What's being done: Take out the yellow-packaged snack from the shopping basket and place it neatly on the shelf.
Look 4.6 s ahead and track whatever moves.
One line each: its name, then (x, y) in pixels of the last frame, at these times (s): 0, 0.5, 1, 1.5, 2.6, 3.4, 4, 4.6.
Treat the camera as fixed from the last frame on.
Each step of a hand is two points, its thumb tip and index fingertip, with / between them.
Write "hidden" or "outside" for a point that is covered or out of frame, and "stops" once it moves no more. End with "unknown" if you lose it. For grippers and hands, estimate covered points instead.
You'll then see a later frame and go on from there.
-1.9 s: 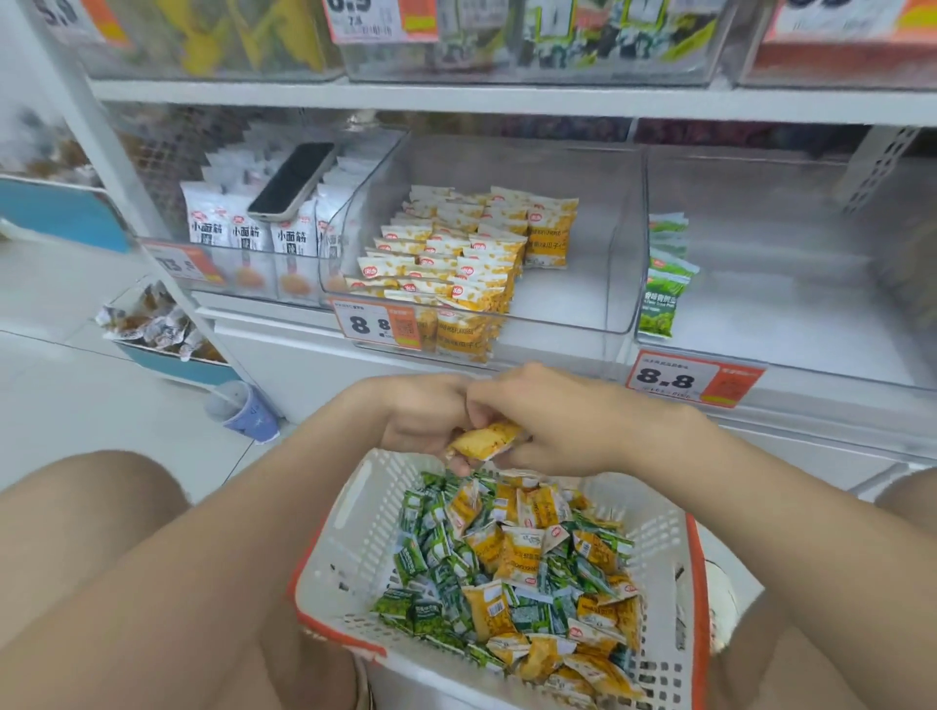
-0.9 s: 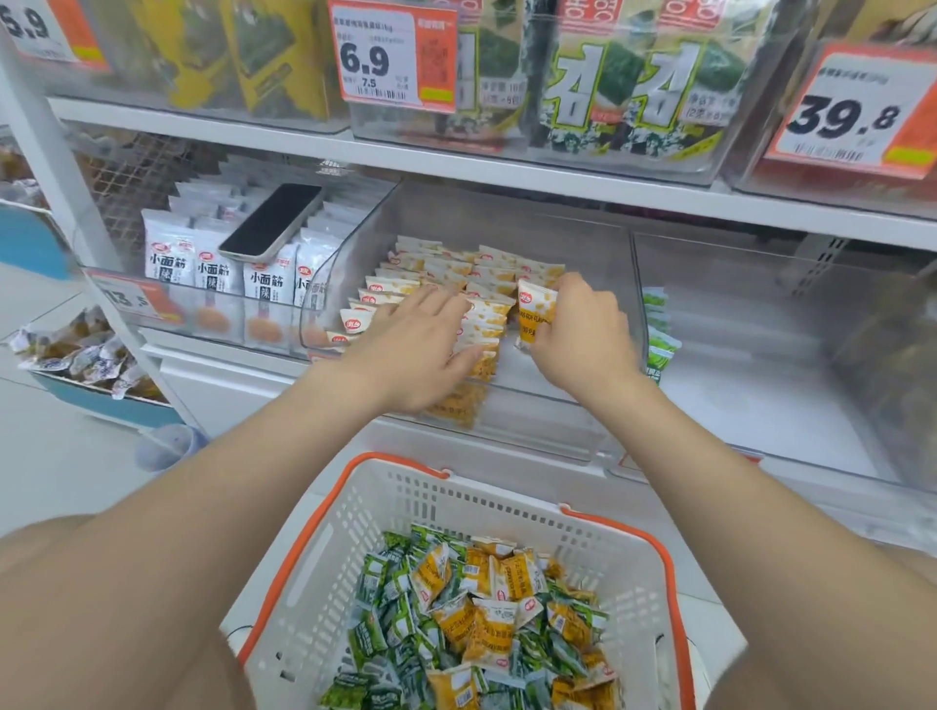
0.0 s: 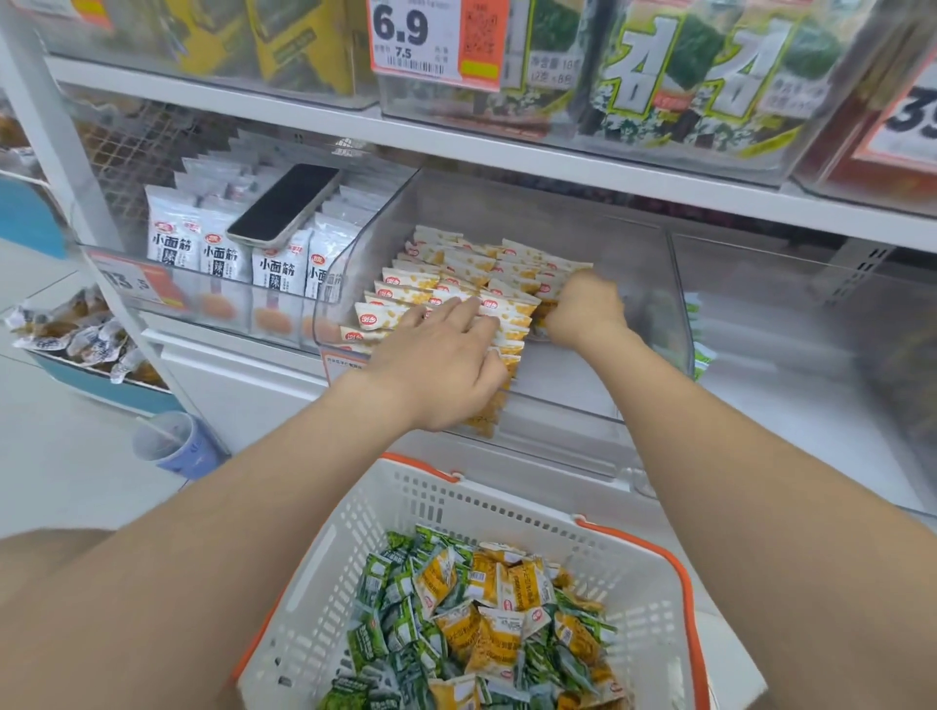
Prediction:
yellow snack packet: (435, 577) (435, 577) (435, 577) (450, 585) (545, 407) (548, 296) (550, 310) (545, 311)
left hand: (493, 351)/(489, 326) (444, 469)/(438, 453) (421, 591)/(424, 600) (446, 626)/(437, 593) (534, 458)/(527, 402) (510, 340)/(496, 330) (490, 351)/(483, 334) (483, 348)/(471, 339)
right hand: (564, 315)/(568, 306) (505, 480)/(494, 465) (511, 585)/(505, 594) (513, 570)/(502, 578) (543, 427)/(535, 407) (549, 306)/(573, 280) (577, 315)/(598, 295) (557, 330)/(560, 332)

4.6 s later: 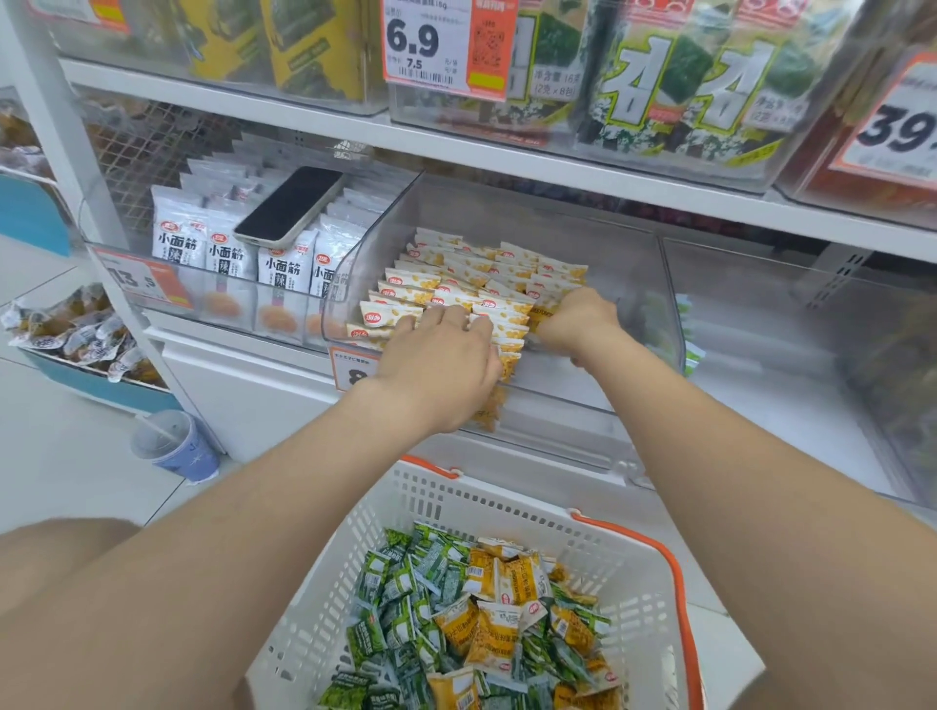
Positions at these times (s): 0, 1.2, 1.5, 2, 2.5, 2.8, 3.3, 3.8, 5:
yellow snack packet: (543, 310) (553, 327) (553, 327) (553, 327) hidden hidden hidden hidden hidden
yellow snack packet: (452, 689) outside (477, 686) (530, 498) (562, 378) (584, 315) (542, 321) (541, 324) (576, 339)
left hand: (485, 345)/(473, 337) (450, 688)/(455, 681) (473, 656)/(468, 649) (524, 485)/(544, 502) (543, 426)/(540, 378) (506, 346)/(497, 329) (496, 348)/(483, 357) (505, 346)/(498, 338) (473, 561)/(486, 569)
right hand: (554, 329)/(557, 331) (541, 577)/(546, 588) (556, 570)/(553, 578) (537, 521)/(526, 484) (552, 389)/(563, 379) (576, 334)/(605, 304) (554, 334)/(567, 311) (559, 344)/(557, 349) (548, 515)/(539, 514)

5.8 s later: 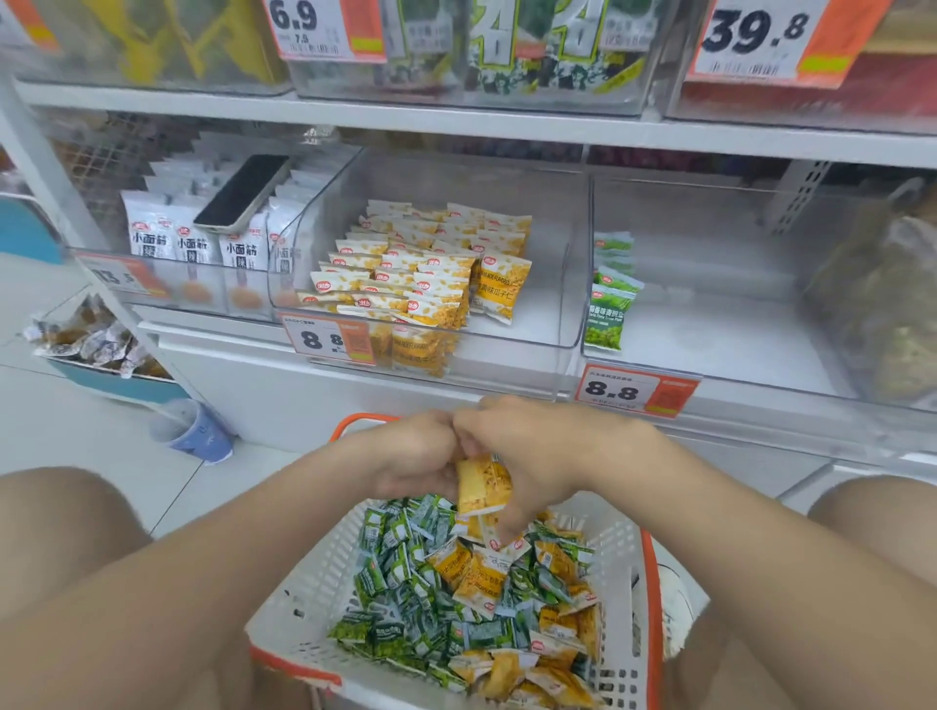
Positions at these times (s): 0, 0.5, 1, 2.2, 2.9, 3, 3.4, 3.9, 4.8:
yellow snack packet: (482, 487) (474, 325) (474, 255) (482, 273) (493, 288) stops
yellow snack packet: (449, 561) (449, 561) (449, 561) (449, 561) (449, 561) (449, 561) (449, 561) (463, 567) (527, 312)
left hand: (461, 459)/(491, 456) (463, 370)/(470, 350) (460, 293)/(440, 280) (424, 301)/(426, 297) (467, 439)/(447, 443) (467, 485)/(459, 485) (446, 541)/(439, 542) (459, 546)/(453, 550) (481, 324)/(496, 309)
right hand: (499, 539)/(479, 452) (472, 316)/(473, 322) (466, 272)/(477, 245) (506, 292)/(506, 275) (488, 440)/(484, 447) (508, 478)/(510, 485) (527, 495)/(522, 503) (518, 503)/(510, 506) (512, 306)/(526, 297)

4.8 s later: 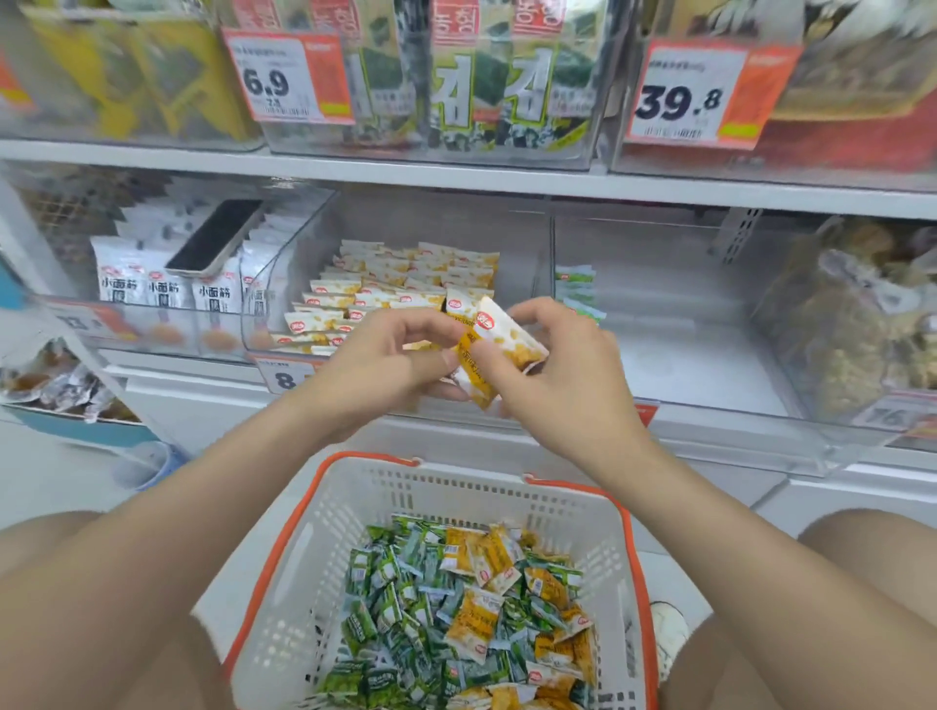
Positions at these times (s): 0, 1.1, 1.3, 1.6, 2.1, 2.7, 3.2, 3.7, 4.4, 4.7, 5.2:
yellow snack packet: (495, 350) (459, 329) (455, 329) (459, 329) (462, 334) (462, 334) (462, 334) (462, 334) hidden hidden hidden
yellow snack packet: (473, 624) (473, 624) (473, 624) (473, 624) (473, 624) (473, 624) (489, 638) (511, 551) (498, 336) (484, 336) (453, 336)
left hand: (452, 362)/(465, 347) (426, 342)/(424, 309) (423, 337)/(416, 325) (438, 324)/(425, 326) (459, 438)/(438, 432) (461, 607)/(458, 609) (486, 628)/(474, 620) (492, 540)/(483, 515) (487, 388)/(479, 337) (484, 380)/(479, 353) (409, 344)/(401, 336)
right hand: (479, 346)/(492, 337) (448, 332)/(494, 299) (450, 341)/(489, 301) (481, 334)/(477, 334) (493, 451)/(500, 452) (537, 549)/(531, 555) (530, 553)/(521, 557) (540, 566)/(550, 540) (509, 342)/(499, 339) (487, 337)/(490, 343) (466, 342)/(471, 325)

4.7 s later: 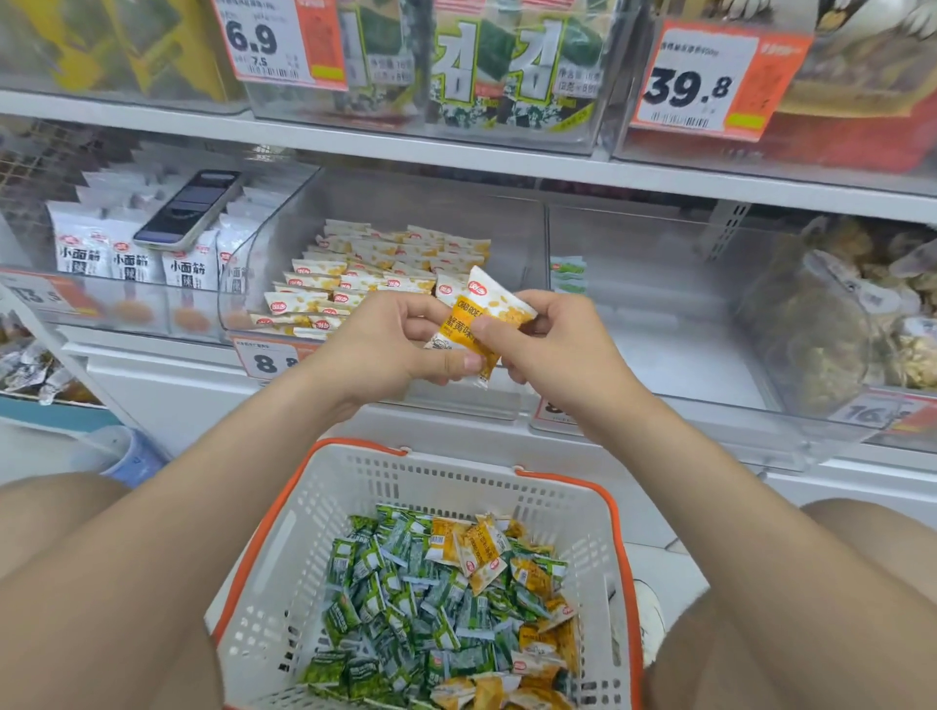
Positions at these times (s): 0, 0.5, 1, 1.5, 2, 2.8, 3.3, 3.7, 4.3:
yellow snack packet: (480, 322) (445, 323) (437, 322) (438, 318) (447, 337) (447, 337) (447, 337) (447, 337) hidden
yellow snack packet: (452, 694) (452, 694) (452, 694) (452, 694) (452, 694) (465, 703) (467, 607) (492, 452) (478, 314)
left hand: (478, 368)/(473, 339) (399, 329)/(389, 321) (405, 331)/(395, 332) (403, 329)/(394, 328) (454, 431)/(421, 442) (453, 709)/(463, 667) (466, 553)/(470, 573) (491, 446)/(508, 468) (468, 359)/(471, 318)
right hand: (483, 324)/(485, 330) (457, 329)/(463, 312) (446, 326)/(468, 288) (433, 331)/(453, 283) (491, 493)/(486, 492) (541, 603)/(534, 612) (535, 538)/(514, 542) (493, 464)/(510, 465) (470, 339)/(485, 326)

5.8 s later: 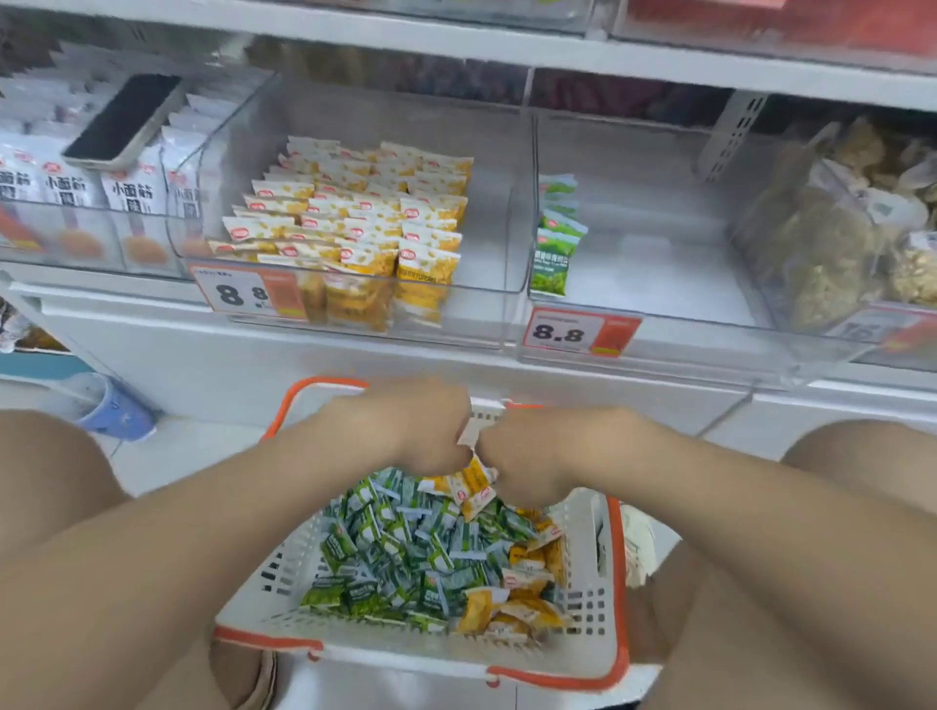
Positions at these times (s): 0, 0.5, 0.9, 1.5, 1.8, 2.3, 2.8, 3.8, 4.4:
yellow snack packet: (480, 609) (492, 608) (483, 603) (462, 378) (469, 286) (442, 230) (412, 297) stops
left hand: (466, 449)/(431, 449) (474, 595)/(468, 599) (464, 578)/(463, 585) (440, 370)/(445, 393) (413, 293)/(461, 277) (426, 264)/(420, 228) (352, 239)/(378, 236) (444, 474)/(454, 463) (460, 448)/(458, 454)
right hand: (510, 475)/(527, 483) (528, 532)/(525, 533) (518, 505)/(518, 511) (461, 407)/(464, 350) (455, 282)/(472, 266) (443, 218)/(446, 214) (428, 252)/(422, 270) (532, 443)/(528, 451) (522, 425)/(524, 436)

